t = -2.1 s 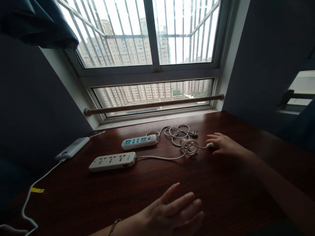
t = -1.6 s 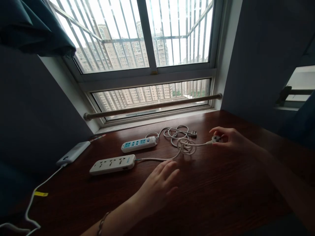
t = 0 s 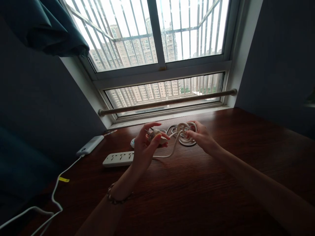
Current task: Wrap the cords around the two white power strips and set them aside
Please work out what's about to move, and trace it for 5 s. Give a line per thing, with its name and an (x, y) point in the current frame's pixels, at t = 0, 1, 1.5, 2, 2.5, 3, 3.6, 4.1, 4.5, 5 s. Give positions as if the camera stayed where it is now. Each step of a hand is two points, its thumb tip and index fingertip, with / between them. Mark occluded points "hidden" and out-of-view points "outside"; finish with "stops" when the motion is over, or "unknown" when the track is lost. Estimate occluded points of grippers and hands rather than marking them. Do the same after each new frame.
left hand: (160, 135)/(160, 126) (170, 139)/(169, 137) (168, 137)/(172, 129) (180, 150)/(182, 148) (175, 142)/(176, 139) (173, 139)/(172, 134) (175, 145)/(173, 136) (171, 138)/(168, 133) (174, 140)/(171, 135) (173, 140)/(170, 133)
right hand: (187, 132)/(186, 126) (177, 145)/(174, 128) (185, 137)/(184, 123) (188, 146)/(178, 140) (185, 145)/(180, 145) (186, 139)/(184, 140) (175, 149)/(174, 142) (177, 143)/(177, 137) (179, 141)/(182, 137) (180, 135)/(183, 124)

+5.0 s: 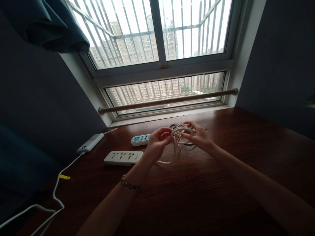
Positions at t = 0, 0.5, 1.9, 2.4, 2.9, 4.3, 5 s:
right hand: (182, 134)/(185, 123) (189, 135)/(183, 138) (194, 131)/(200, 131) (208, 137)/(195, 128) (216, 130)/(209, 117) (218, 105)/(217, 102) (227, 100)/(221, 108)

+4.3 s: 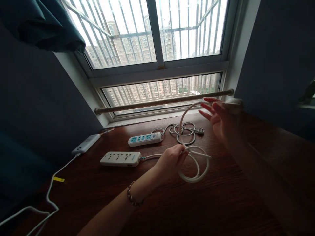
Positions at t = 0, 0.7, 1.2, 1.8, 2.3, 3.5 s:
left hand: (187, 153)/(186, 157) (184, 150)/(183, 154) (193, 165)/(189, 168) (188, 157)/(186, 160) (184, 148)/(183, 153) (172, 137)/(173, 140)
right hand: (212, 105)/(211, 102) (222, 101)/(217, 108) (194, 121)/(191, 129) (201, 123)/(197, 127) (176, 140)/(176, 146) (184, 136)/(186, 138)

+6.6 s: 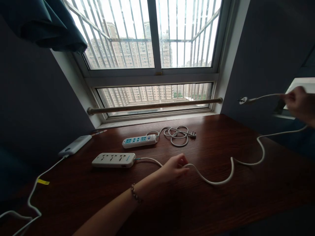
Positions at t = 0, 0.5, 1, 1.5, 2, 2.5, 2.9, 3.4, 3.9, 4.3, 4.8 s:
white power strip with white cord: (114, 159) (114, 159) (114, 159) (108, 161) (120, 154) (138, 108) (159, 128) (172, 119) (160, 119) (164, 139) (187, 143)
left hand: (191, 171)/(187, 166) (191, 183)/(190, 172) (190, 187)/(194, 168) (126, 170)/(140, 154) (112, 164)/(120, 150) (143, 118)/(131, 110) (153, 133)/(158, 122) (165, 134)/(162, 117) (159, 129)/(154, 115) (157, 149)/(166, 132) (172, 160)/(178, 137)
right hand: (284, 97)/(292, 96) (234, 124)/(239, 123) (234, 131)/(238, 132) (227, 134)/(228, 128) (191, 144)/(192, 146) unknown

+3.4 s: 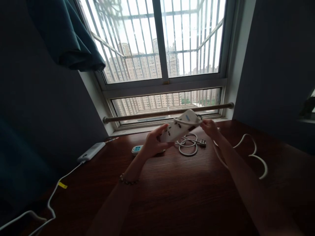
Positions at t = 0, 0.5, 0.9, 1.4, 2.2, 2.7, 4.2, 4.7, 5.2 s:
white power strip with white cord: (179, 127) (168, 127) (172, 148) (195, 154) (171, 129) (167, 129) (199, 152) (165, 127) (176, 139)
left hand: (173, 143)/(169, 125) (167, 138)/(161, 123) (165, 159)/(174, 141) (180, 171)/(186, 146) (173, 140)/(164, 123) (169, 135)/(160, 123) (184, 168)/(186, 141) (164, 138)/(156, 128) (169, 146)/(173, 133)
right hand: (197, 121)/(197, 127) (181, 140)/(182, 143) (181, 154)/(181, 139) (182, 129)/(180, 136) (176, 133)/(176, 143) (178, 143)/(183, 146) (180, 132)/(180, 140) (178, 155)/(180, 153) (186, 141)/(189, 141)

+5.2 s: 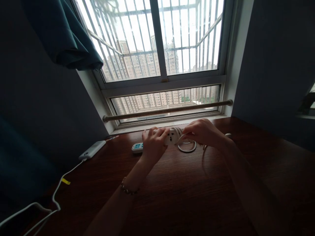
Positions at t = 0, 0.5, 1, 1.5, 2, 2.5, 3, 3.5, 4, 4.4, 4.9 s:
white power strip with white cord: (173, 136) (195, 156) (171, 118) (155, 120) (194, 160) (172, 119) (151, 118) (164, 133) (169, 140) (193, 166) (176, 128)
left hand: (167, 143)/(170, 130) (182, 162)/(187, 140) (170, 136)/(157, 120) (154, 130)/(144, 120) (179, 161)/(183, 140) (170, 137)/(166, 124) (150, 129)/(140, 119) (164, 140)/(160, 128) (167, 146)/(161, 139) (180, 173)/(185, 156) (168, 147)/(174, 137)
right hand: (183, 137)/(186, 137) (190, 138)/(186, 135) (179, 130)/(181, 133) (178, 137)/(185, 141) (192, 131)/(188, 128) (171, 129)/(172, 134) (157, 151)/(161, 137) (188, 127)/(182, 124) (175, 136)/(176, 137) (192, 111)/(194, 118) unknown

